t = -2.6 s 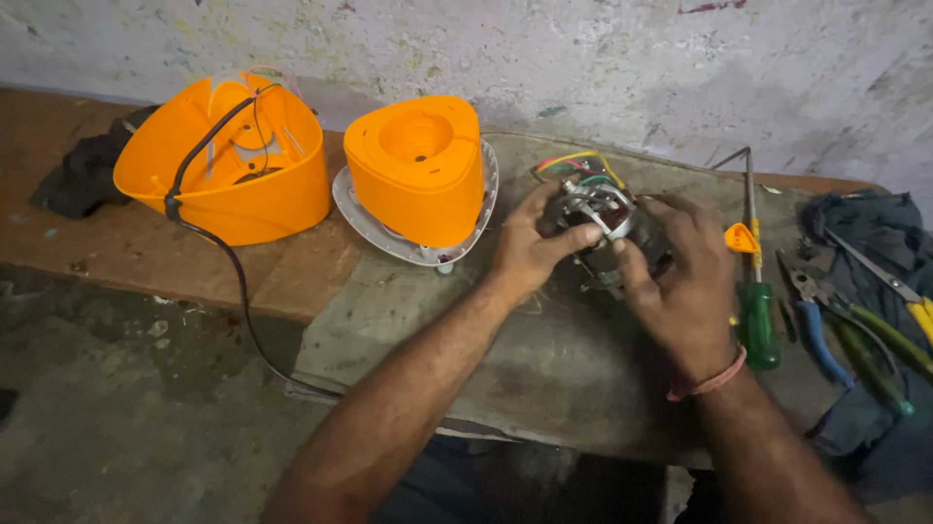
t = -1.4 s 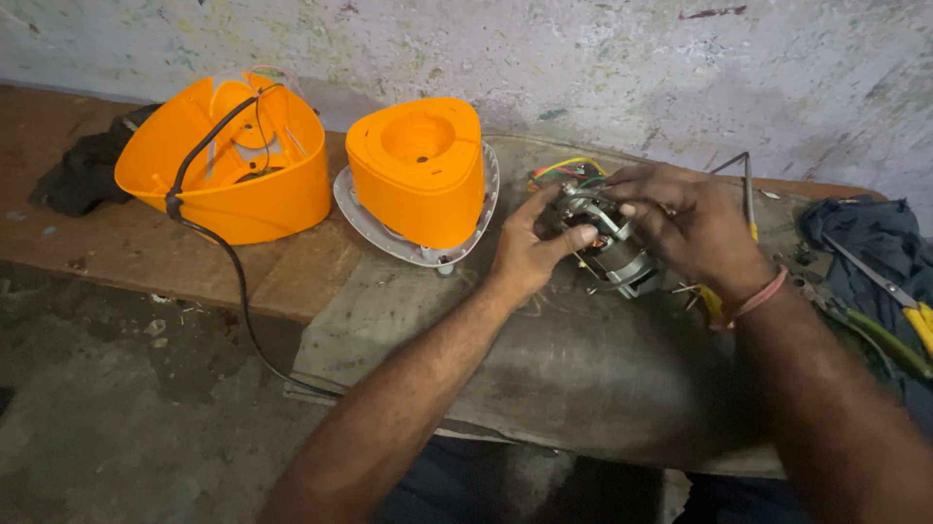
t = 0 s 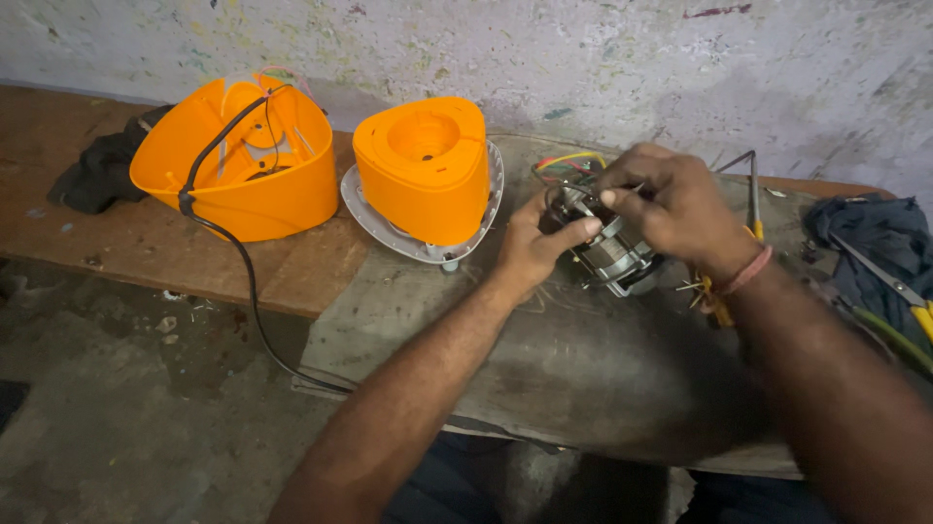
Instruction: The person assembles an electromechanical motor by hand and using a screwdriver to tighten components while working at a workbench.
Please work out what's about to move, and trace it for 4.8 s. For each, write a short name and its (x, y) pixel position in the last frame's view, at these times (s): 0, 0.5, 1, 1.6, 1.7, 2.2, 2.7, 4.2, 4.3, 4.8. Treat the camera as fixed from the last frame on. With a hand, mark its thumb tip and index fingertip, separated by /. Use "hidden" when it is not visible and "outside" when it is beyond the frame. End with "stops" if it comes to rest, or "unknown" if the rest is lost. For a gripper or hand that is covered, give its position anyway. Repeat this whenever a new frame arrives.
left hand: (592, 227)/(586, 202) (588, 226)/(583, 202) (585, 228)/(582, 199) (585, 216)/(562, 162) (588, 215)/(589, 182) (577, 209)/(576, 199) (574, 207)/(573, 197) (575, 212)/(578, 196) (572, 210)/(575, 194) (569, 201)/(570, 189)
right hand: (608, 201)/(604, 192) (599, 245)/(617, 200) (602, 242)/(618, 205) (596, 239)/(624, 200) (595, 239)/(620, 202) (590, 241)/(613, 204) (588, 238)/(609, 207) (590, 242)/(620, 210) stops

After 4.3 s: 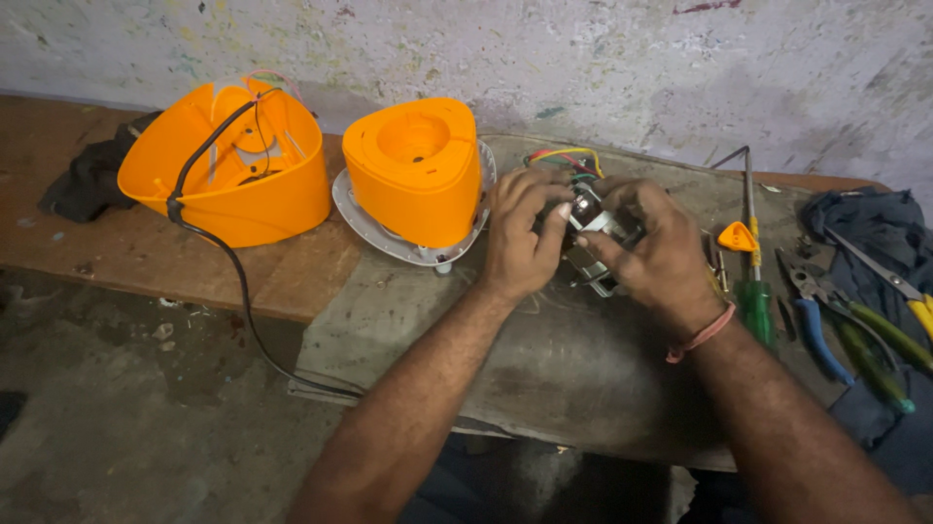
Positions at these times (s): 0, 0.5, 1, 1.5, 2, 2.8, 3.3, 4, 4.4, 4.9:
left hand: (564, 209)/(566, 193) (561, 199)/(561, 188) (564, 210)/(562, 198) (569, 214)/(565, 202) (565, 189)/(558, 182) (550, 216)/(546, 204) (563, 209)/(562, 196) (566, 201)/(563, 191) (568, 191)/(560, 185) (578, 194)/(572, 188)

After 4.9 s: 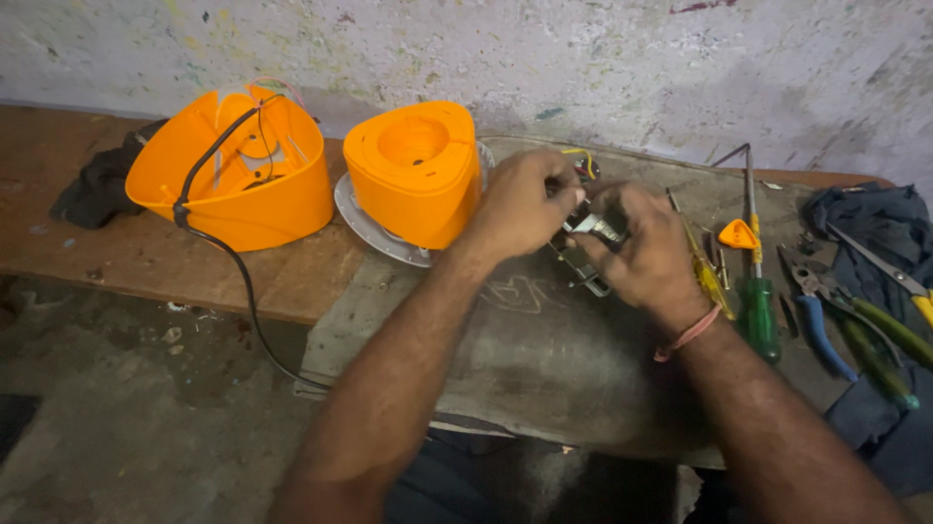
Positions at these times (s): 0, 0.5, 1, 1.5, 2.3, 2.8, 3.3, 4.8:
metal electric motor with colored wires: (589, 236) (590, 235) (591, 234) (590, 235) (590, 235) (606, 228) (601, 232) (595, 236)
yellow-handled screwdriver: (695, 253) (695, 253) (695, 253) (695, 253) (695, 253) (695, 253) (695, 253) (771, 171)
left hand: (574, 193)/(567, 187) (566, 216)/(566, 207) (555, 198)/(550, 191) (560, 194)/(562, 184) (561, 217)/(512, 164) (605, 207)/(548, 163) (589, 196)/(572, 163) (597, 226)/(592, 190)
right hand: (574, 243)/(600, 211) (580, 239)/(604, 208) (576, 240)/(605, 210) (576, 241)/(606, 211) (584, 240)/(610, 205) (609, 229)/(639, 209) (590, 243)/(611, 201) (731, 191)/(754, 168)

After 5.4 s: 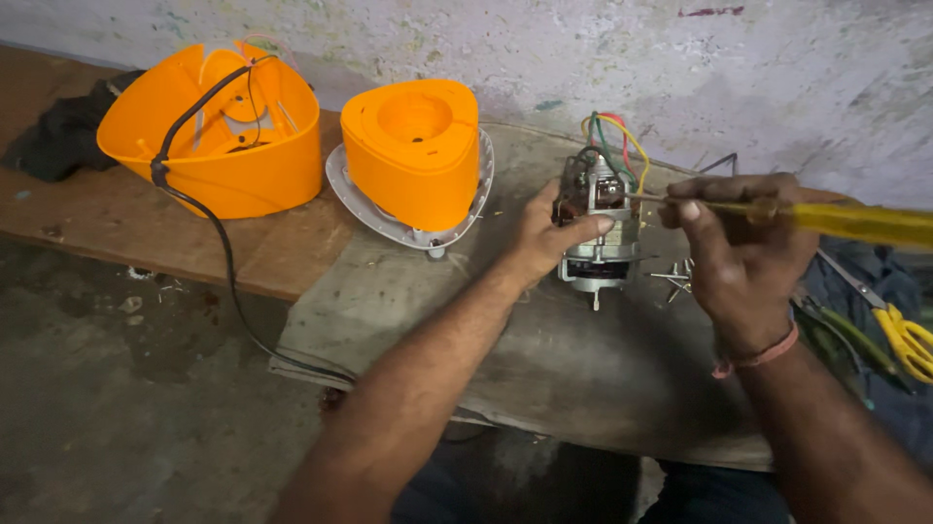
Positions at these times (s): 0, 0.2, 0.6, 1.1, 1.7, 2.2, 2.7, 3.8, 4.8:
yellow-handled screwdriver: (770, 213) (752, 215) (734, 224) (715, 217) (754, 105) (761, 190) (710, 213) (768, 178) (762, 204)
right hand: (688, 201)/(716, 198) (680, 203)/(708, 198) (671, 210)/(693, 199) (660, 207)/(677, 197) (685, 146)/(696, 146) (684, 198)/(700, 185) (665, 212)/(670, 203) (692, 194)/(707, 174) (690, 200)/(710, 192)

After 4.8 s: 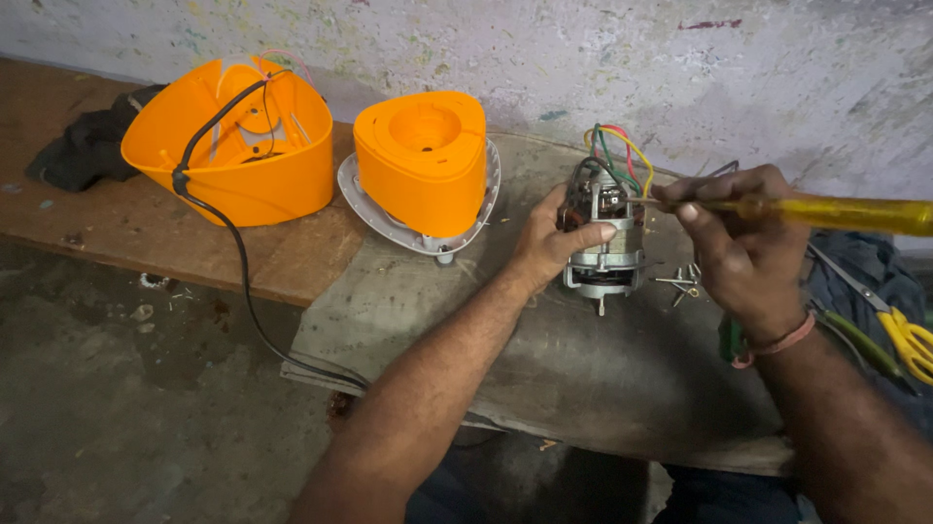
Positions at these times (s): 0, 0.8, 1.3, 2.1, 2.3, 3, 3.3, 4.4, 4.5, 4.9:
yellow-handled screwdriver: (758, 208) (760, 210) (703, 216) (703, 219) (770, 182) (719, 203) (767, 174) (753, 162) (767, 163) (726, 181)
right hand: (690, 206)/(708, 198) (691, 207)/(711, 200) (648, 210)/(655, 204) (669, 219)/(661, 204) (693, 185)/(715, 177) (657, 207)/(669, 196) (696, 185)/(712, 174) (697, 174)/(705, 162) (695, 179)/(710, 165) (658, 191)/(669, 180)

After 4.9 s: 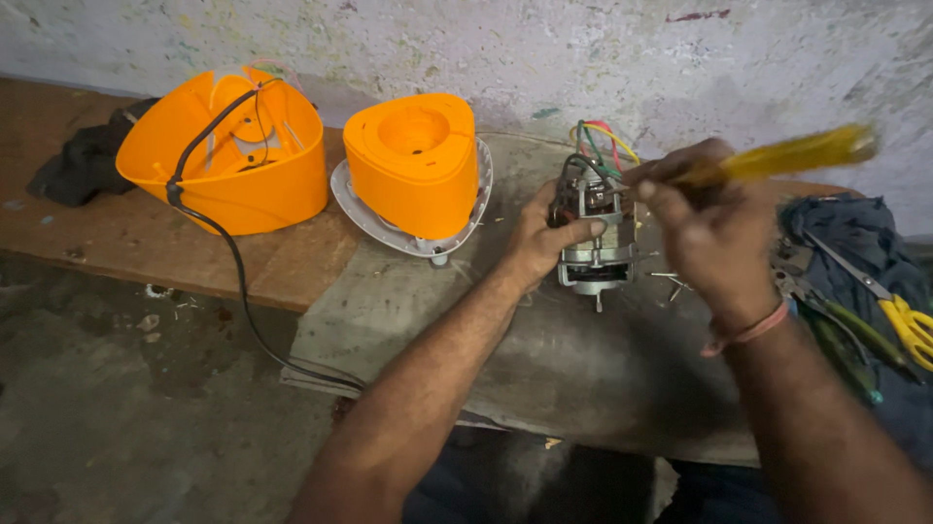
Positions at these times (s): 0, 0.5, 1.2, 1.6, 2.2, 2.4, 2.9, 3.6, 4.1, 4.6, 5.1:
yellow-handled screwdriver: (714, 173) (743, 154) (733, 136) (758, 181) (729, 163) (731, 166) (756, 172) (620, 257) (619, 261) (613, 235) (645, 210)
right hand: (647, 186)/(657, 174) (683, 172)/(692, 160) (684, 164)/(688, 148) (681, 191)/(696, 180) (676, 184)/(693, 182) (677, 184)/(686, 171) (686, 193)/(697, 188) (615, 247)/(611, 202) (605, 231)/(606, 196) (620, 219)/(609, 202) (645, 205)/(646, 172)

